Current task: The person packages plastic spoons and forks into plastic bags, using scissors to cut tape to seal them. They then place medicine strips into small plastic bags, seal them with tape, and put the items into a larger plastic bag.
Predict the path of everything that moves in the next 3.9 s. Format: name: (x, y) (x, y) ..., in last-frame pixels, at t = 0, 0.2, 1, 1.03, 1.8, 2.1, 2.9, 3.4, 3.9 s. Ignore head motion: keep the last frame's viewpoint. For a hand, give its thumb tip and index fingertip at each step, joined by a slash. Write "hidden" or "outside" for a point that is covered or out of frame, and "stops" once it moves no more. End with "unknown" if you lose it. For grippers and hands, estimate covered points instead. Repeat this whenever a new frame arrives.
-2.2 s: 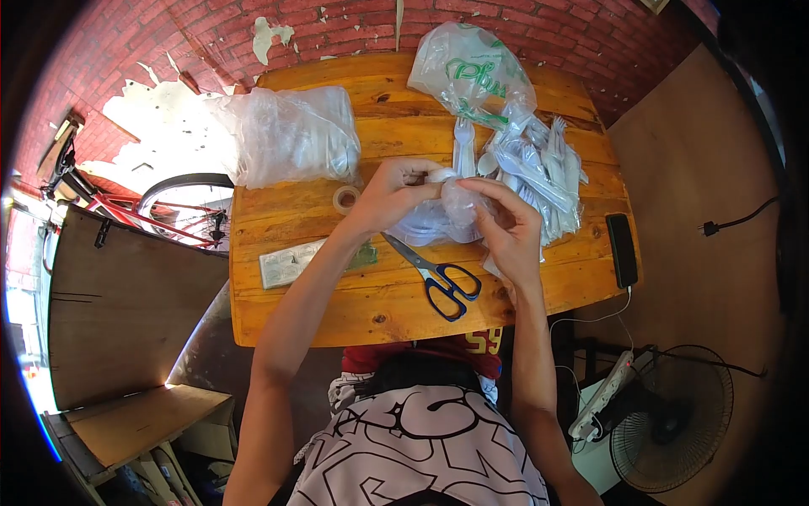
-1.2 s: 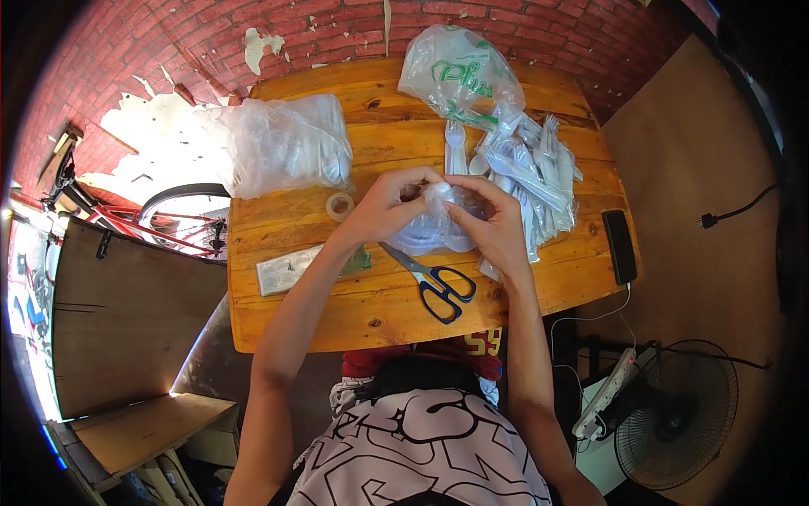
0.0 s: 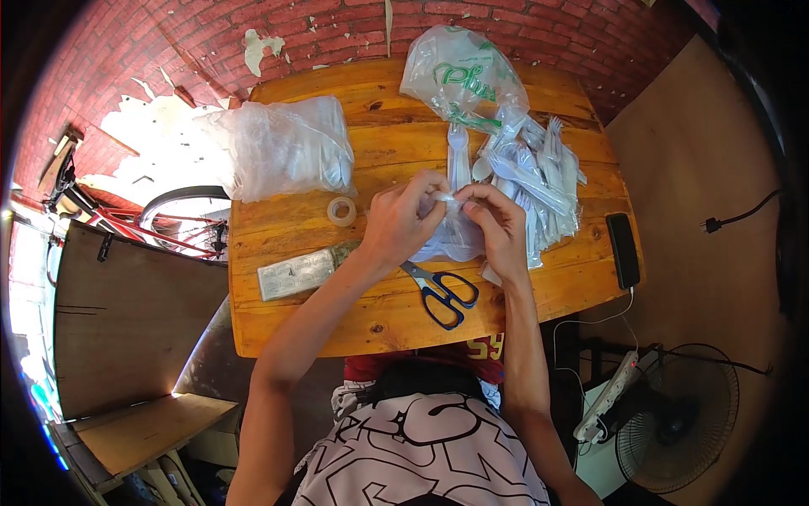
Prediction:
small clear bag of bluish-white plastic cutlery: (453, 234) (453, 236) (453, 240) (453, 240) (460, 237) (465, 236) (457, 239) (451, 220) (388, 145)
left hand: (439, 202)/(439, 185) (433, 204)/(434, 196) (437, 211)/(442, 195) (437, 211)/(442, 196) (452, 210)/(459, 194) (458, 219)/(462, 208) (458, 205)/(459, 207) (453, 195)/(443, 185) (378, 89)/(370, 104)
right hand: (465, 205)/(455, 199) (466, 207)/(457, 205) (459, 207)/(450, 197) (458, 210)/(450, 200) (477, 191)/(476, 190) (482, 185)/(481, 185) (466, 179)/(463, 171) (481, 166)/(476, 154) (530, 268)/(523, 258)

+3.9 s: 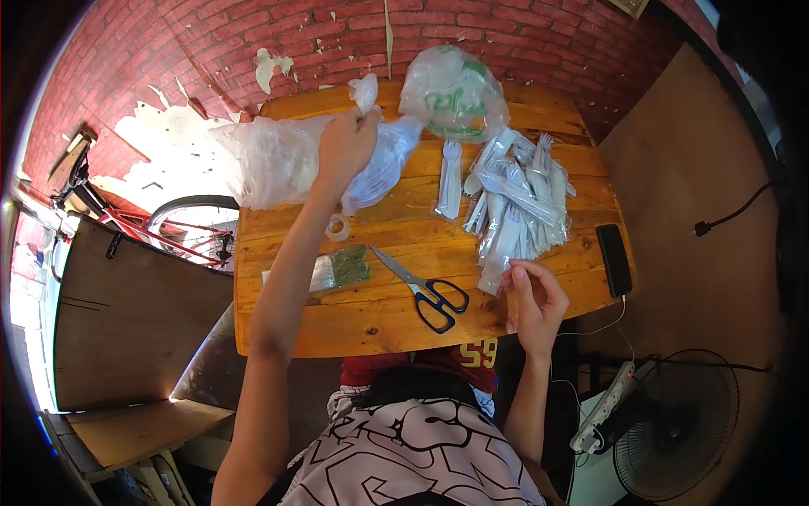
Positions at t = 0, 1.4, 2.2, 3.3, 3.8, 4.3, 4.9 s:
small clear bag of bluish-white plastic cutlery: (383, 158) (380, 127) stops
translucent whitish bag of plastic cutlery: (278, 161) (327, 150) (450, 185) (443, 185) (419, 190) (434, 224) (416, 232)
left hand: (377, 109)/(371, 123) (309, 114)/(322, 85) (421, 188)/(431, 124) (460, 216)/(449, 165) (443, 226)/(444, 190) (429, 215)/(436, 207) (424, 215)/(428, 209)
right hand: (516, 272)/(509, 264) (474, 310)/(472, 301) (428, 175)/(436, 153) (586, 176)/(557, 109) (405, 199)/(411, 179) (632, 225)/(578, 256) (413, 215)/(425, 193)

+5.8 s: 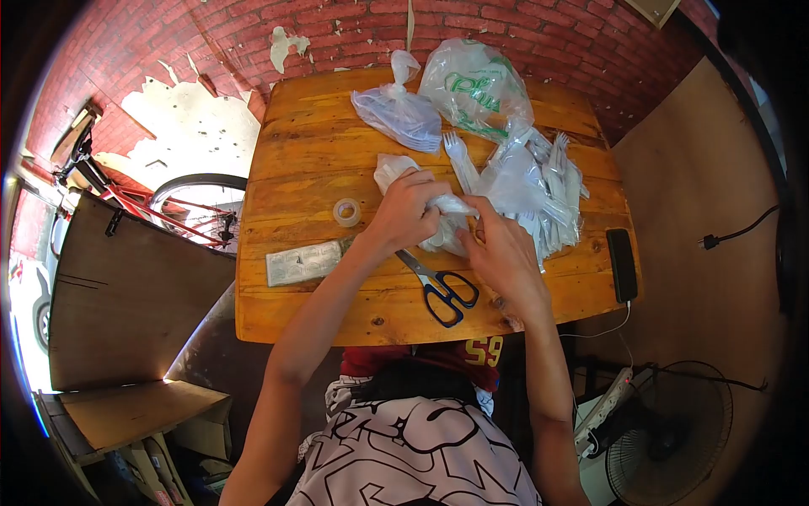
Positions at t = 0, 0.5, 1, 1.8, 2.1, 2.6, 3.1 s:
translucent whitish bag of plastic cutlery: (442, 220) (438, 218) (454, 219) (418, 254) (420, 257) (428, 254) (431, 264)
left hand: (430, 212)/(442, 202) (428, 207)/(442, 197) (439, 192)/(466, 180) (417, 250)/(420, 233) (425, 243)/(428, 226) (432, 223)/(451, 214) (427, 238)/(421, 232)
right hand: (455, 240)/(468, 205) (447, 218)/(448, 227) (461, 156)/(461, 166) (438, 215)/(453, 201) (453, 210)/(467, 201) (459, 210)/(464, 202) (439, 211)/(441, 200)

